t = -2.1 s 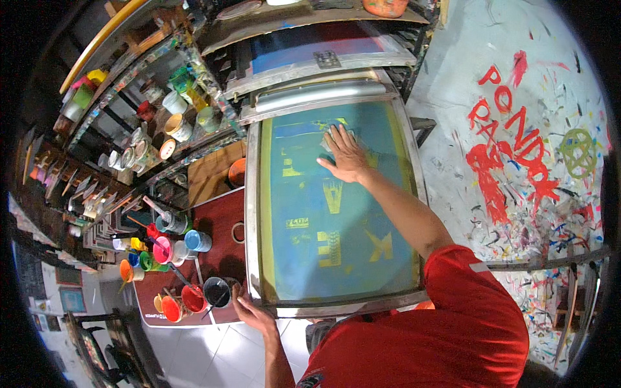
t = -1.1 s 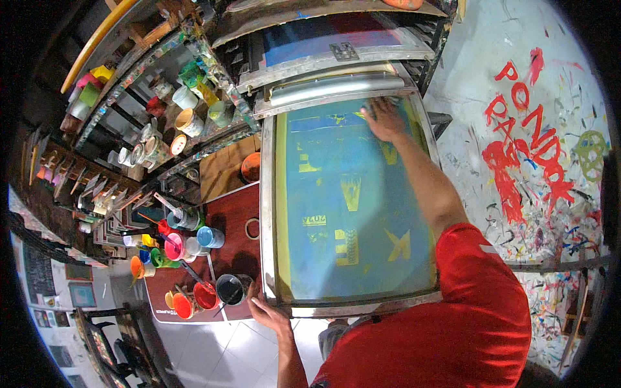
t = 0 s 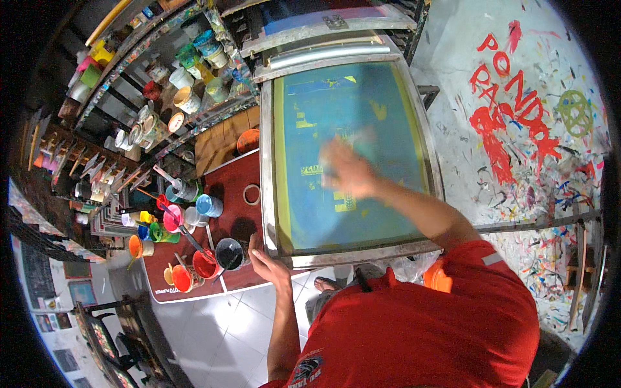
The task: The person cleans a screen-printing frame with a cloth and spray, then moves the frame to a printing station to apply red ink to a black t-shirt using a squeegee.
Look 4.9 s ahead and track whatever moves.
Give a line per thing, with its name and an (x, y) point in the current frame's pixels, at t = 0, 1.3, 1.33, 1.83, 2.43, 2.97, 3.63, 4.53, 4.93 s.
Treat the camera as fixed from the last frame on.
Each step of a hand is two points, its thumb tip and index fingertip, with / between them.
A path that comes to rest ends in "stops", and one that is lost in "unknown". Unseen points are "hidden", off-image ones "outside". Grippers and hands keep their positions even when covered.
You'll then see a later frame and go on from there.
stained white cloth: (347, 150) (357, 209) (356, 204) (358, 201) (347, 159) (315, 214) (306, 195) (336, 219) (398, 173)
left hand: (252, 250)/(253, 236) (342, 198)/(339, 206) (343, 194)/(337, 201) (341, 231)/(339, 217) (270, 222)/(256, 215) (249, 246)/(240, 232) (248, 254)/(241, 236) (250, 249)/(246, 231) (250, 247)/(249, 231)
right hand: (327, 179)/(326, 153) (386, 173)/(393, 189) (386, 171)/(393, 184) (396, 195)/(396, 186) (334, 198)/(328, 169) (327, 246)/(307, 231) (313, 233)/(297, 213) (347, 265)/(327, 246) (371, 195)/(383, 167)

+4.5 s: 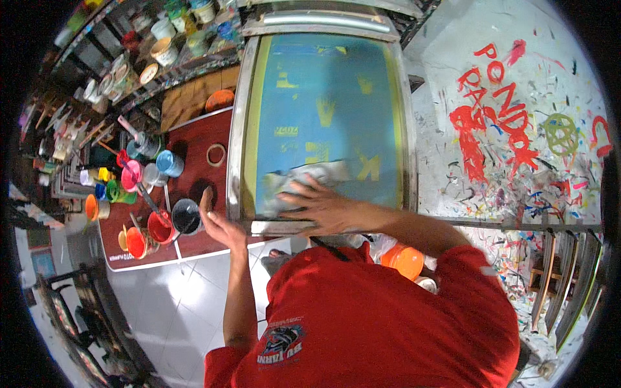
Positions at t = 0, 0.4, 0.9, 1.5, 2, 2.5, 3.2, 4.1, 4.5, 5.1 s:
stained white cloth: (303, 186) (372, 148) (368, 110) (362, 54) (327, 161) (338, 147) (341, 74) (354, 52) (349, 50) (370, 55)
right hand: (310, 236)/(291, 214) (341, 167)/(356, 140) (333, 123)/(347, 100) (339, 55)/(354, 47) (320, 189)/(321, 175) (355, 144)/(367, 127) (318, 91)/(329, 67) (329, 46)/(354, 38) (319, 47)/(345, 38) (348, 48)/(368, 38)

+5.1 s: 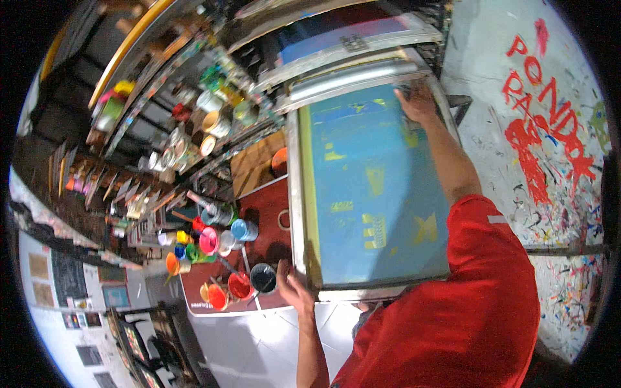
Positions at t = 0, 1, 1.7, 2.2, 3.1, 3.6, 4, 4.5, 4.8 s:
blue mesh screen-printing frame: (375, 184) (375, 184) (375, 184) (375, 184) (382, 180) (406, 258) (504, 261) hidden outside
stained white cloth: (411, 95) (430, 117) (463, 242) (375, 131) hidden hidden hidden hidden hidden
left hand: (287, 276)/(279, 265) (286, 274)/(281, 261) (288, 268)/(285, 256) (283, 275)/(279, 262) (299, 248)/(295, 248) (306, 324)/(301, 316) (311, 324)/(293, 299) unknown
right hand: (388, 95)/(404, 77) (420, 98)/(422, 88) (451, 249)/(462, 230) (378, 139)/(379, 129) (475, 192)/(478, 197) (472, 313)/(475, 310) (484, 380)/(488, 369) outside/(425, 385) (518, 375)/(530, 358)

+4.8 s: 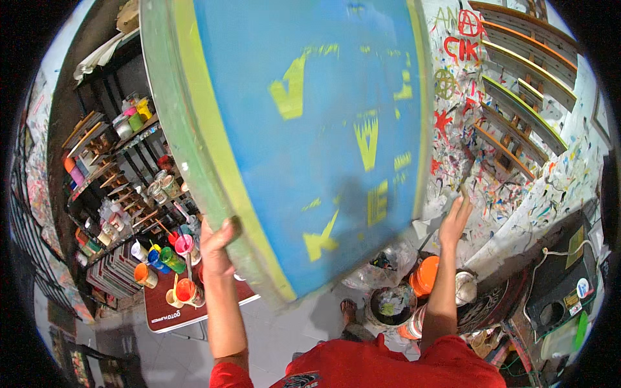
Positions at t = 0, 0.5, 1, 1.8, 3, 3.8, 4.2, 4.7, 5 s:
blue mesh screen-printing frame: (310, 136) (349, 236) (326, 219) (319, 186) (318, 176) stops
stained white cloth: hidden hidden hidden hidden (347, 175) (317, 179) (328, 180) (359, 170) (340, 171)
left hand: (235, 221)/(231, 195) (263, 247)/(272, 259) (260, 231)/(262, 245) (267, 201)/(271, 211) (275, 204)/(265, 204) (281, 213)/(271, 214) (277, 213)/(268, 210) (275, 214)/(269, 210) (274, 217)/(268, 212)
right hand: (456, 200)/(459, 195) (436, 253)/(431, 265) (400, 214)/(405, 236) (380, 170)/(387, 190) (357, 177)/(355, 167) (311, 200)/(318, 179) (321, 200)/(326, 177) (348, 189)/(349, 171) (333, 188)/(335, 170)

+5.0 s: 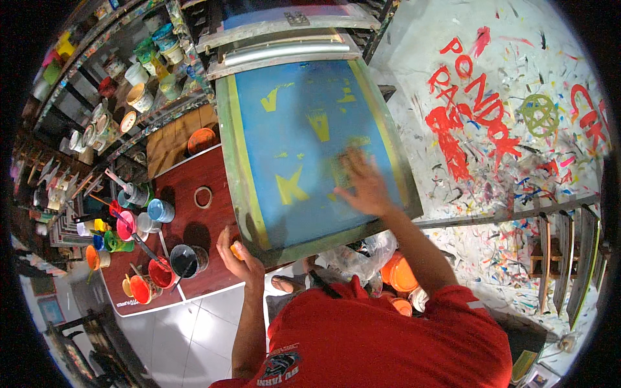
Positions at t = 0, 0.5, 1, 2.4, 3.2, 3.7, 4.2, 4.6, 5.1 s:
stained white cloth: (353, 156) (355, 160) (273, 203) (365, 101) (321, 85) (284, 93) (277, 106) (283, 103) (299, 149)
right hand: (335, 182)/(346, 149) (330, 193)/(344, 158) (288, 232)/(273, 203) (342, 119)/(358, 98) (304, 102)/(318, 82) (265, 120)/(275, 93) (265, 138)/(269, 104) (275, 136)/(278, 103) (300, 201)/(291, 158)

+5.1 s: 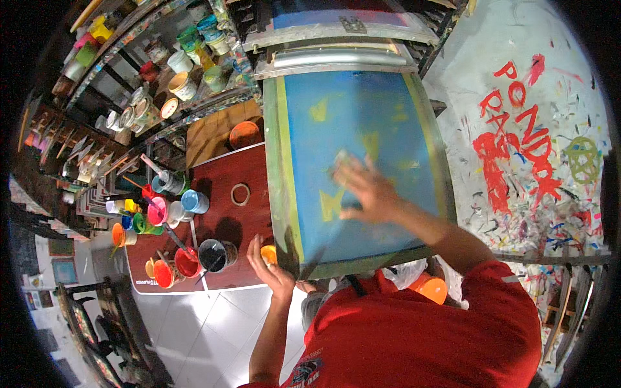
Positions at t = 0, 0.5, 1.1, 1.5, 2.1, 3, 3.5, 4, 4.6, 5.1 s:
stained white cloth: (344, 166) (397, 171) (405, 177) (411, 178) (279, 305) (265, 288) (258, 278) (289, 259) (287, 264) (285, 267)
orange spray bottle: (269, 255) (269, 255) (269, 255) (269, 255) (269, 255) (260, 303) (372, 298) (390, 248) (368, 145) (444, 177)
left hand: (271, 264)/(258, 238) (264, 263)/(252, 237) (263, 254)/(253, 234) (265, 250)/(256, 234) (283, 300)/(273, 288) (225, 323)/(234, 336) (269, 265)/(265, 277) (301, 248)/(295, 255) (294, 252)/(291, 258) (293, 254)/(290, 261)
right hand: (339, 219)/(335, 173) (381, 202)/(386, 166) (383, 208)/(395, 175) (394, 199)/(404, 175) (297, 312)/(283, 300) (256, 296)/(251, 278) (375, 258)/(382, 242) (380, 215)/(386, 190) (336, 107)/(353, 110) (429, 131)/(438, 143)

